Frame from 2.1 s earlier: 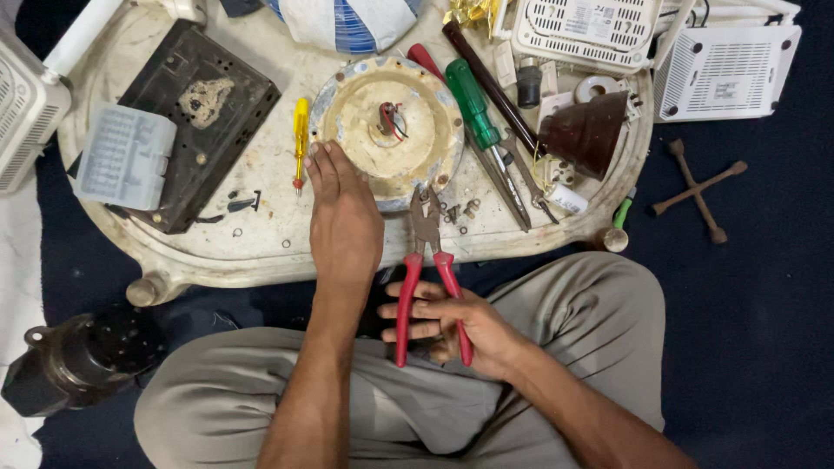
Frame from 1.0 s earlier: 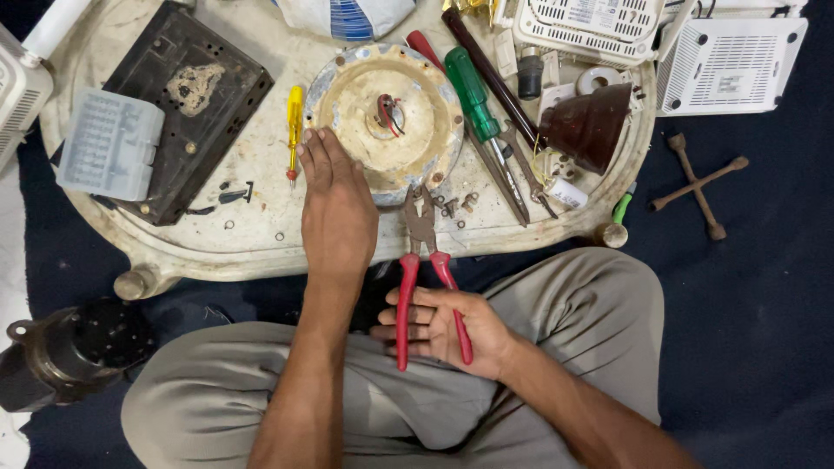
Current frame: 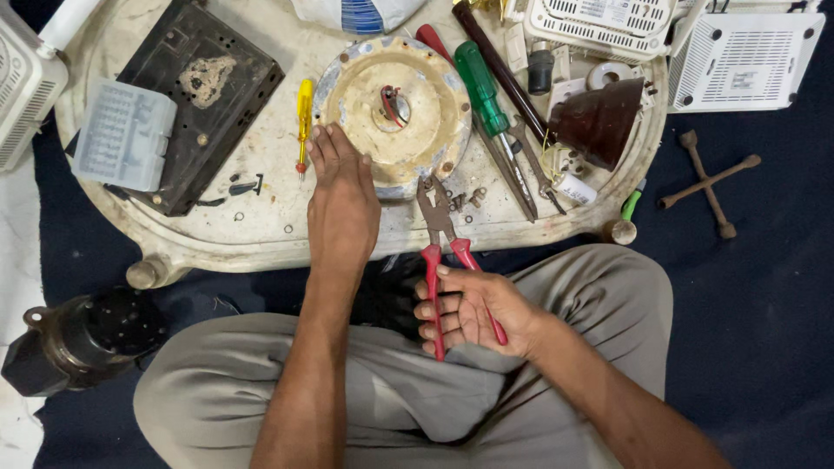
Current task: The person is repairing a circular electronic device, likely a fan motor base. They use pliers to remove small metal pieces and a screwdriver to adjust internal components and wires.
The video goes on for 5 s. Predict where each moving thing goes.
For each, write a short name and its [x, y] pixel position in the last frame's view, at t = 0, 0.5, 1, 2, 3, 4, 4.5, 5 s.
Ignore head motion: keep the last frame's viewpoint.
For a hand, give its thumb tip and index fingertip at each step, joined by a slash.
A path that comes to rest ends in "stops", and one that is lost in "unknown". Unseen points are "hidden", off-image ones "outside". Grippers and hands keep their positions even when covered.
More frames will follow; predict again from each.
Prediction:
red-handled pliers: [446, 249] [439, 252] [434, 252] [444, 247] [426, 260] [447, 234] [452, 218] [444, 228]
left hand: [365, 159]/[331, 128] [377, 156]/[330, 124] [408, 174]/[331, 120] [406, 173]/[328, 125] [407, 170]/[327, 115] [426, 200]/[404, 196] [432, 201]/[433, 206] [444, 241]/[428, 224]
right hand: [444, 269]/[424, 296] [435, 278]/[413, 300] [423, 286]/[410, 303] [431, 282]/[429, 300] [416, 303]/[395, 287] [430, 276]/[411, 262] [433, 278]/[456, 214] [448, 263]/[456, 243]

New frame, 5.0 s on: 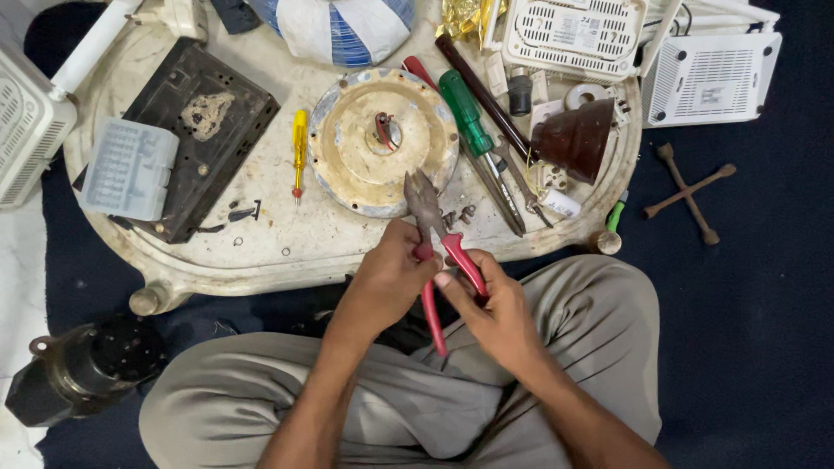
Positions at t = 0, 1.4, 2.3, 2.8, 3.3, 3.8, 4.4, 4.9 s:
red-handled pliers: [438, 246] [434, 268] [424, 270] [431, 267] [432, 263] [427, 269] [440, 259] [447, 257]
left hand: [438, 259]/[422, 243] [398, 221]/[384, 219] [392, 181]/[330, 159] [389, 182]/[330, 158] [383, 187]/[333, 171] [435, 244]/[411, 253] [443, 240]/[418, 251] [405, 196]/[389, 189]
right hand: [443, 280]/[450, 261] [432, 312]/[406, 330] [415, 315]/[400, 326] [427, 304]/[411, 326] [427, 315]/[412, 322] [422, 340]/[392, 321] [427, 316]/[422, 316] [438, 316]/[440, 303]

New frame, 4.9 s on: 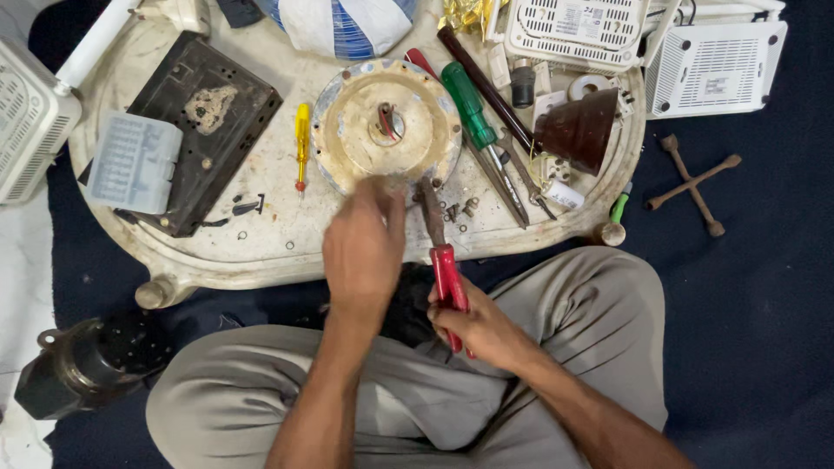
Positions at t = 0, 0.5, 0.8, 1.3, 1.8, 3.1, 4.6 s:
red-handled pliers: [442, 257] [426, 273] [433, 269] [432, 269] [437, 272] [430, 268] [450, 237]
left hand: [398, 196]/[382, 189] [391, 166]/[363, 121] [381, 167]/[360, 118] [379, 170]/[359, 117] [383, 172]/[358, 115] [360, 184]/[359, 117] [407, 203]/[398, 198]
right hand: [433, 316]/[435, 303] [422, 333]/[424, 318] [424, 329]/[426, 312] [428, 332]/[421, 320] [437, 332]/[427, 322] [439, 324]/[432, 311] [442, 293]/[437, 280]

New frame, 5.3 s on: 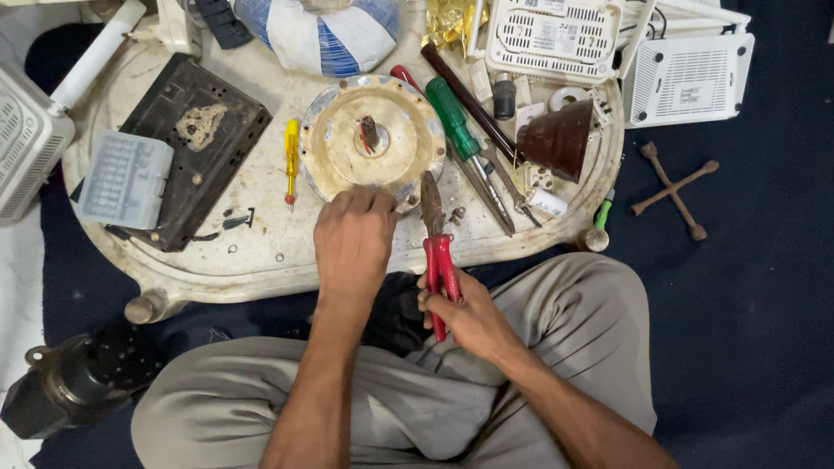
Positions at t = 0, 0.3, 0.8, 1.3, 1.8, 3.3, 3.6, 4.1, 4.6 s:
left hand: [396, 215]/[388, 206] [398, 208]/[390, 202] [389, 210]/[396, 203] [400, 215]/[396, 204] [401, 214]/[397, 202] [411, 196]/[398, 237] [430, 240]/[409, 257] [426, 248]/[423, 244] [371, 223]/[365, 220]
right hand: [428, 300]/[422, 286] [432, 292]/[427, 278] [428, 288]/[423, 278] [431, 290]/[423, 277] [429, 289]/[421, 275] [418, 300]/[411, 296] [418, 296]/[411, 272] [413, 304]/[402, 286] [427, 285]/[419, 271]

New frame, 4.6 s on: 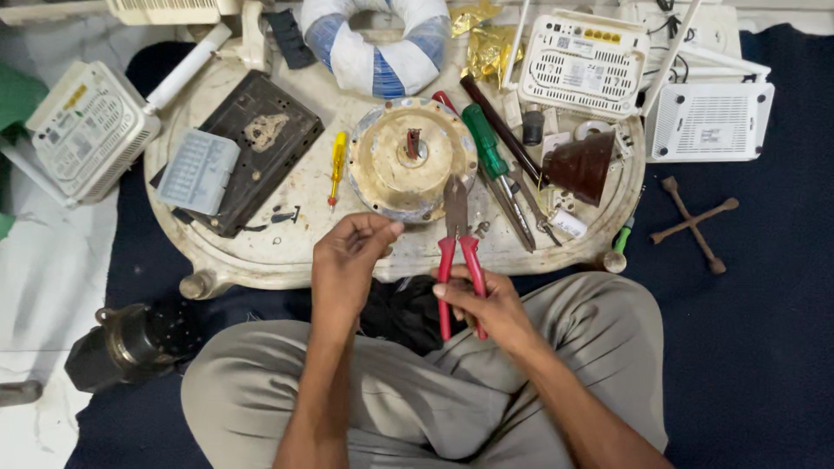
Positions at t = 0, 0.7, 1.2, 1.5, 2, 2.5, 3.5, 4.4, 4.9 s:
left hand: [396, 230]/[390, 228] [411, 219]/[396, 225] [425, 233]/[426, 205] [431, 220]/[427, 214] [426, 215]/[422, 209] [423, 206]/[418, 200] [433, 215]/[425, 204] [438, 226]/[434, 202] [441, 232]/[435, 199]
right hand: [442, 291]/[436, 279] [446, 271]/[446, 258] [451, 275]/[448, 267] [451, 277]/[449, 270] [449, 281]/[447, 273] [448, 281]/[446, 272] [455, 284]/[455, 276] [448, 286]/[451, 275] [450, 290]/[451, 284]

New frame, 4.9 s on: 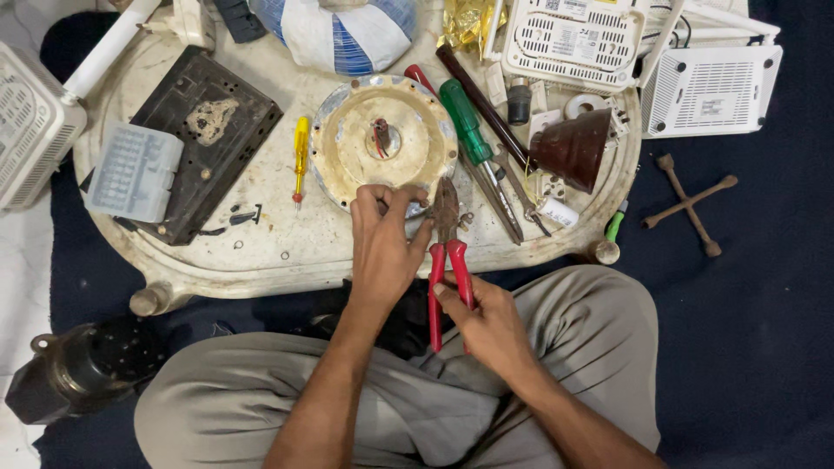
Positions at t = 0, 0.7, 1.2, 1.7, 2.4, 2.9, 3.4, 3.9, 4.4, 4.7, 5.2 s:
red-handled pliers: [447, 251] [455, 252] [448, 258] [451, 251] [455, 255] [458, 253] [458, 234] [454, 230] [451, 250] [453, 246] [449, 265]
left hand: [428, 226]/[420, 190] [429, 229]/[431, 191] [425, 229]/[431, 186] [419, 221]/[412, 199] [418, 219]/[412, 199] [418, 219]/[412, 199] [416, 220]/[412, 202] stops
right hand: [440, 289]/[440, 280] [446, 290]/[448, 281] [442, 299]/[439, 287] [454, 282]/[431, 288] [457, 285]/[434, 296] [463, 278]/[438, 292] [461, 258]/[432, 271] [458, 259]/[430, 268] [462, 274]/[435, 287] [465, 273]/[438, 284] [463, 284]/[437, 299]

